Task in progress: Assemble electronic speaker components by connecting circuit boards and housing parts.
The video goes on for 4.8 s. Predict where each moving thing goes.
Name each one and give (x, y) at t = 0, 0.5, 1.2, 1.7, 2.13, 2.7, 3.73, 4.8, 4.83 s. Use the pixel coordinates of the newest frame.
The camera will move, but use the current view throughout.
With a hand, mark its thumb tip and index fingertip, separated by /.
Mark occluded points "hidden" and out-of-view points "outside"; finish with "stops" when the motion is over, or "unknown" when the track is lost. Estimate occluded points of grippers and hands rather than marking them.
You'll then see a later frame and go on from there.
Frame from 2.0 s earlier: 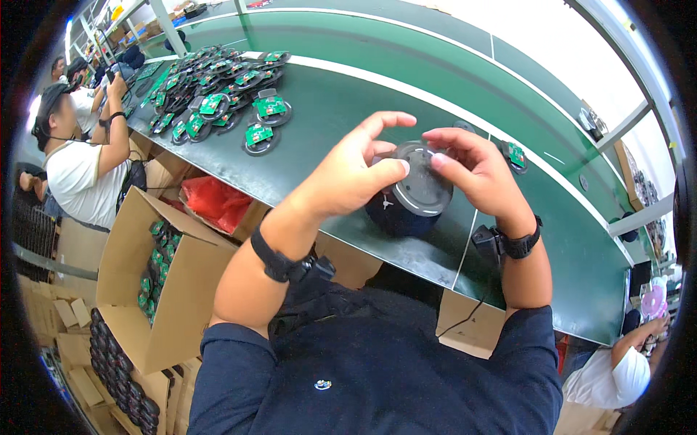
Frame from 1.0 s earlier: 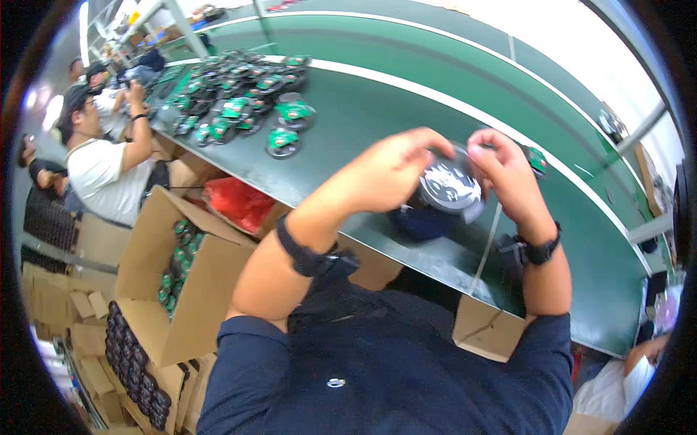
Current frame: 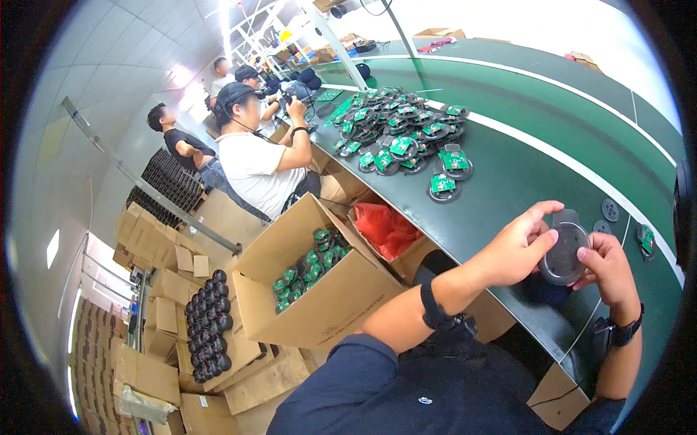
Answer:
navy spherical speaker housing: (544, 285) (544, 285) (544, 285) (537, 265) (533, 260) (537, 260) (652, 196) hidden hidden
round base plate with circuit board: (563, 252) (571, 245) (579, 250) (566, 246) (544, 248) (548, 244) (661, 182) hidden hidden
gray perforated disc: (601, 229) (601, 229) (601, 229) (601, 229) (601, 229) (601, 229) (601, 229) (524, 123) (523, 123)
left hand: (553, 237)/(554, 207) (561, 231)/(568, 217) (556, 222)/(556, 207) (545, 220)/(545, 226) (544, 224)/(546, 229) (535, 214)/(541, 219) (553, 250)/(550, 231) (524, 129)/(512, 111) (521, 127)/(510, 109)
right hand: (580, 247)/(580, 250) (588, 242)/(588, 229) (590, 232)/(582, 220) (589, 247)/(588, 222) (552, 278)/(561, 232) (537, 294)/(563, 233) unknown

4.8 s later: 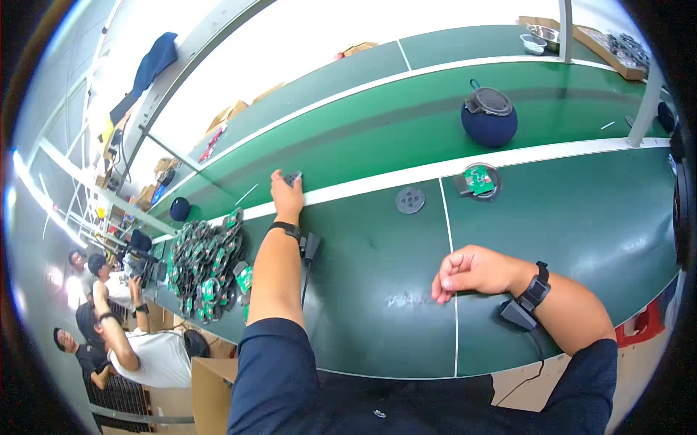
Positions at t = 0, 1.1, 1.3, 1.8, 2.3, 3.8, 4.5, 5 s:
gray perforated disc: (292, 178) (336, 230) stops
round base plate with circuit board: (253, 309) (253, 309) (253, 309) (270, 300) (411, 291) (495, 213) (496, 248) (489, 226)
gray perforated disc: hidden hidden hidden hidden (409, 291) (408, 240) (413, 239) (409, 245)
left hand: (298, 178)/(280, 171) (372, 325)/(356, 289) (322, 318)/(301, 294) (268, 317)/(256, 297) (405, 291)/(402, 265) (397, 246)/(392, 242) (399, 251)/(399, 246) (385, 242)/(382, 236)
right hand: (443, 281)/(442, 289) (447, 261)/(441, 264) (450, 252)/(440, 243) (455, 258)/(444, 237) (426, 294)/(411, 285) (507, 190)/(492, 190) (513, 247)/(500, 224) (500, 239)/(500, 210)

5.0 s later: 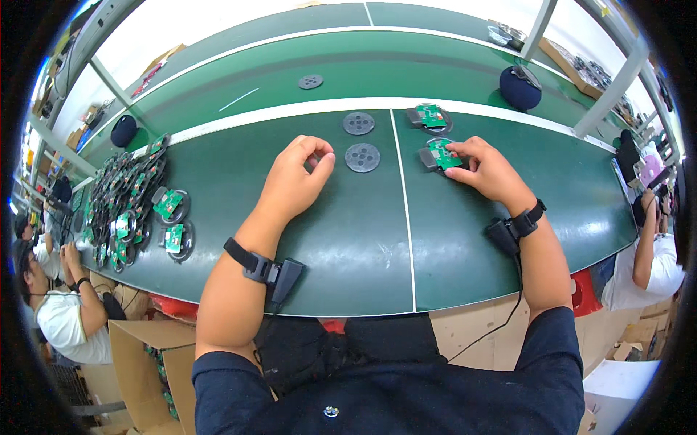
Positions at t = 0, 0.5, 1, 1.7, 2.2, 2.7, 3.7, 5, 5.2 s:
round base plate with circuit board: (178, 239) (177, 235) (354, 247) (397, 230) (397, 227) (402, 213) (397, 222) (459, 206) (449, 203)
gray perforated disc: hidden hidden (352, 236) (396, 226) (397, 223) (402, 210) (396, 220) (373, 200) (378, 198)
left hand: (333, 161)/(329, 156) (194, 235)/(170, 223) (355, 227)/(341, 200) (394, 221)/(386, 201) (396, 215)/(385, 199) (398, 213)/(392, 189) (384, 213)/(382, 188) (371, 222)/(367, 218) (376, 220)/(370, 215)
right hand: (451, 176)/(450, 150) (455, 174)/(453, 170) (414, 253)/(385, 218) (413, 231)/(392, 201) (415, 225)/(395, 202) (417, 215)/(402, 191) (416, 212)/(397, 196) (444, 224)/(463, 196) (450, 230)/(457, 194)

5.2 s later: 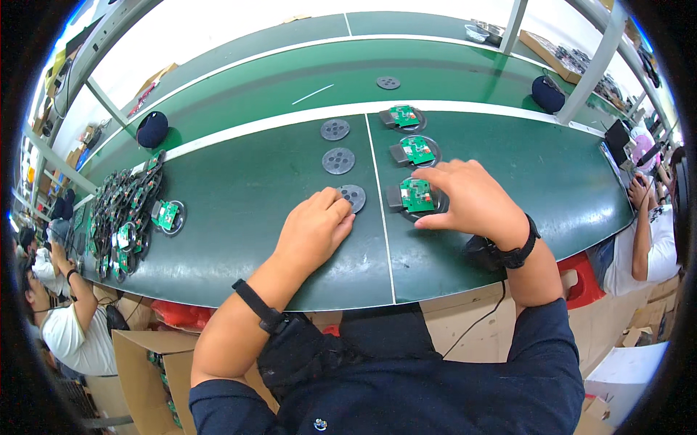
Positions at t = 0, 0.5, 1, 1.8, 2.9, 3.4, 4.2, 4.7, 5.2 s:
round base plate with circuit board: (418, 197) (428, 191) (428, 191) (428, 191) (428, 191) (425, 191) (293, 268) (242, 233) (234, 230)
navy spherical speaker housing: (153, 129) (153, 129) (153, 129) (153, 129) (168, 121) (217, 165) (239, 221) (265, 219) (280, 217)
left hand: (350, 220)/(343, 215) (348, 213)/(342, 208) (350, 212)/(342, 208) (292, 176)/(277, 152) (170, 135)/(160, 125) (197, 191)/(193, 169) (268, 286)/(264, 242) (217, 239)/(219, 223) (214, 236)/(212, 213)
right hand: (422, 224)/(427, 188) (438, 207)/(432, 186) (434, 161)/(420, 152) (452, 142)/(449, 123) (439, 133)/(445, 127) (439, 193)/(440, 169) (321, 294)/(297, 251) (278, 225)/(267, 206) (279, 204)/(277, 191)

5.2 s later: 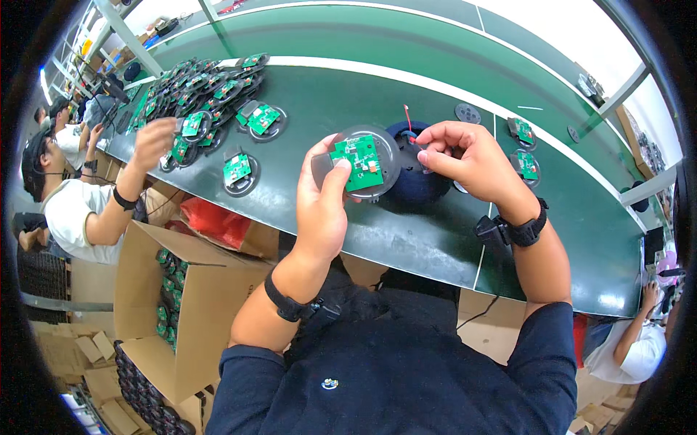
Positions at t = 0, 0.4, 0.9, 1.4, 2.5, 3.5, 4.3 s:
round base plate with circuit board: (359, 164) (366, 163) (377, 154) (390, 153) (400, 184) (371, 166) (385, 159)
left hand: (343, 162)/(341, 137) (353, 161)/(343, 133) (372, 151)/(355, 122) (394, 157)/(370, 120) (404, 203)/(383, 158) (369, 165)/(346, 131) (390, 155)/(371, 121)
right hand: (423, 160)/(420, 146) (432, 157)/(422, 150) (426, 167)/(419, 160) (424, 176)/(423, 167) (432, 146)/(429, 145) (414, 172)/(410, 164) (418, 179)/(421, 172)

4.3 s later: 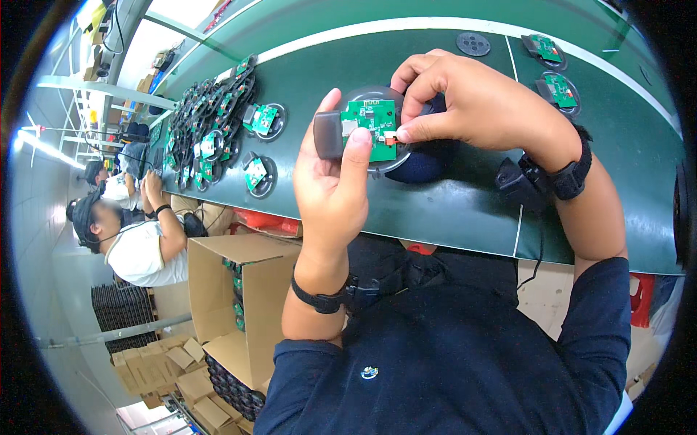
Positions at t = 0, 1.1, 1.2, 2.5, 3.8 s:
round base plate with circuit board: (369, 130) (373, 125) (371, 118) (427, 93) (399, 84)
left hand: (361, 129)/(338, 96) (362, 128)/(341, 91) (362, 128)/(339, 88) (382, 69)/(393, 59) (371, 70)/(371, 54)
right hand: (411, 142)/(418, 131) (408, 90)/(390, 76) (407, 100)/(385, 78) (435, 66)/(434, 59) (408, 69)/(409, 63)

